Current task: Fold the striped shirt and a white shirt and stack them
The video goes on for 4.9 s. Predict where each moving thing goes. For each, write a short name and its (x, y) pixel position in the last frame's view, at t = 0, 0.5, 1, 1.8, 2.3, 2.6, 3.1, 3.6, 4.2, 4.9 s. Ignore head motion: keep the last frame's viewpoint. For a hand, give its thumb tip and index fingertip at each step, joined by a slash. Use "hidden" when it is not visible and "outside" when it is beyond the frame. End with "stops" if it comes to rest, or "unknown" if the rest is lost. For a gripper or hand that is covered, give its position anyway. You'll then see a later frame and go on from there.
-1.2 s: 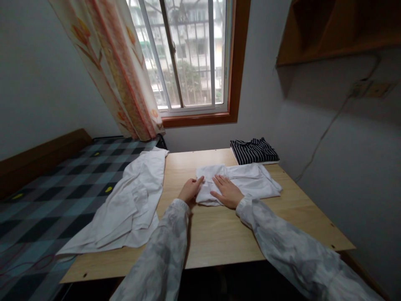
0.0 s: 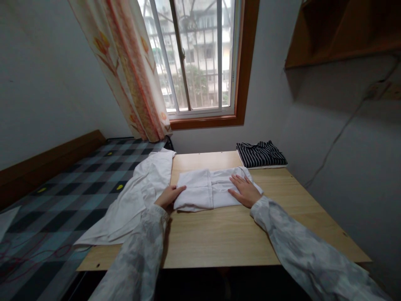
white collared polo shirt: (215, 189) (208, 187) (221, 184) stops
right hand: (229, 189)/(228, 178) (218, 199)/(215, 185) (233, 174)/(223, 171) (230, 175)/(228, 174) (226, 177)/(221, 173) stops

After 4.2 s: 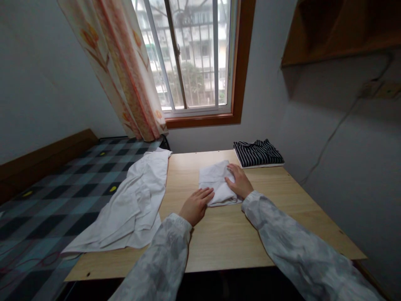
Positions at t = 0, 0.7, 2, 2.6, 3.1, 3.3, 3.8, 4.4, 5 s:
left hand: (204, 206)/(217, 195) (210, 200)/(220, 194) unknown
right hand: (226, 179)/(226, 167) (226, 174)/(227, 162) (229, 181)/(230, 182) (233, 177)/(239, 185) (237, 182)/(241, 184) (237, 181)/(236, 177) (218, 189)/(213, 175) (229, 181)/(228, 170) (232, 194)/(226, 181)

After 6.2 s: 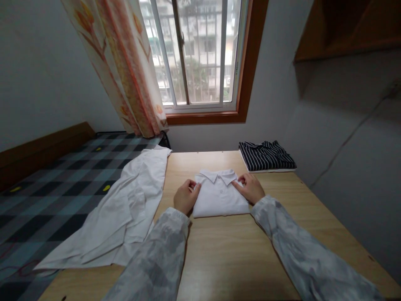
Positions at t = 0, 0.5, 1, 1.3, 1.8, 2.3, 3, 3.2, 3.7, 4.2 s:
white collared polo shirt: (219, 194) (221, 193) (220, 193) (220, 193) (220, 192) (224, 188) (224, 187) (222, 186) stops
left hand: (200, 184)/(196, 187) (200, 184)/(196, 187) (198, 182)/(195, 187) (198, 182)/(195, 186) (198, 183)/(194, 182) (205, 189)/(200, 190) (210, 200)/(204, 205) (203, 196)/(198, 201) (204, 196)/(196, 201) (201, 186)/(196, 195)
right hand: (233, 182)/(239, 183) (237, 177)/(239, 180) (234, 186)/(233, 189) (234, 184)/(235, 187) (237, 180)/(237, 185) (242, 174)/(242, 177) (240, 177)/(243, 177) (238, 178)/(242, 181) (237, 178)/(240, 185) (236, 181)/(238, 178)

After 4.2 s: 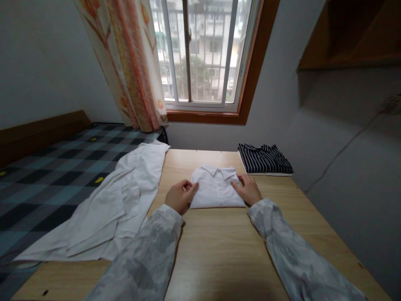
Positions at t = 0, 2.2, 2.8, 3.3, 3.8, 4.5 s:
white collared polo shirt: (217, 188) (212, 189) (213, 178) (213, 177) stops
left hand: (197, 184)/(192, 193) (195, 183)/(193, 178) (193, 185)/(195, 180) (207, 199)/(207, 201) (198, 194)/(198, 196) (198, 188)/(196, 188)

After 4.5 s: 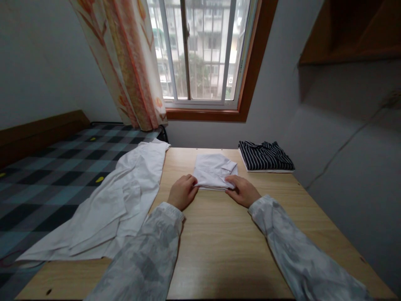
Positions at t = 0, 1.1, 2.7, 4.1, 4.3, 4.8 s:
white collared polo shirt: (215, 171) (215, 184) (214, 193) (214, 192) (211, 192) (212, 196)
left hand: (198, 186)/(196, 186) (187, 187)/(194, 186) (196, 181)/(198, 184) (202, 194)/(204, 179) (189, 204)/(199, 186) (189, 196)/(198, 191)
right hand: (227, 191)/(224, 182) (234, 183)/(232, 177) (232, 181)/(236, 183) (222, 183)/(217, 173) (228, 185)/(220, 177) (238, 199)/(227, 191)

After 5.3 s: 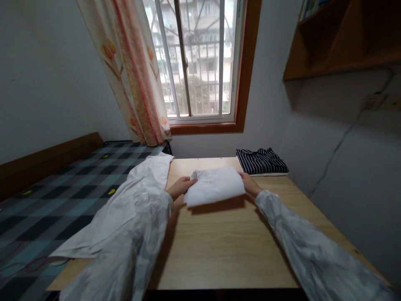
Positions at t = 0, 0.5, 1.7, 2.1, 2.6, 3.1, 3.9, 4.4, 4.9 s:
white collared polo shirt: (216, 186) (213, 197) (215, 195) (215, 195) (215, 195) (215, 190) (212, 186) stops
left hand: (200, 180)/(196, 188) (196, 184)/(194, 188) (196, 183)/(194, 186) (194, 181)/(192, 181) (195, 181)/(192, 187) (198, 184)/(193, 187) (196, 185)/(194, 183) (206, 191)/(207, 178) (206, 194)/(208, 181)
right hand: (230, 176)/(228, 177) (227, 183)/(231, 184) (227, 177)/(227, 178) (230, 172)/(231, 179) (227, 177)/(231, 178) (226, 179)/(229, 173) (227, 184)/(223, 170) (223, 188)/(218, 174) (220, 189)/(217, 176)

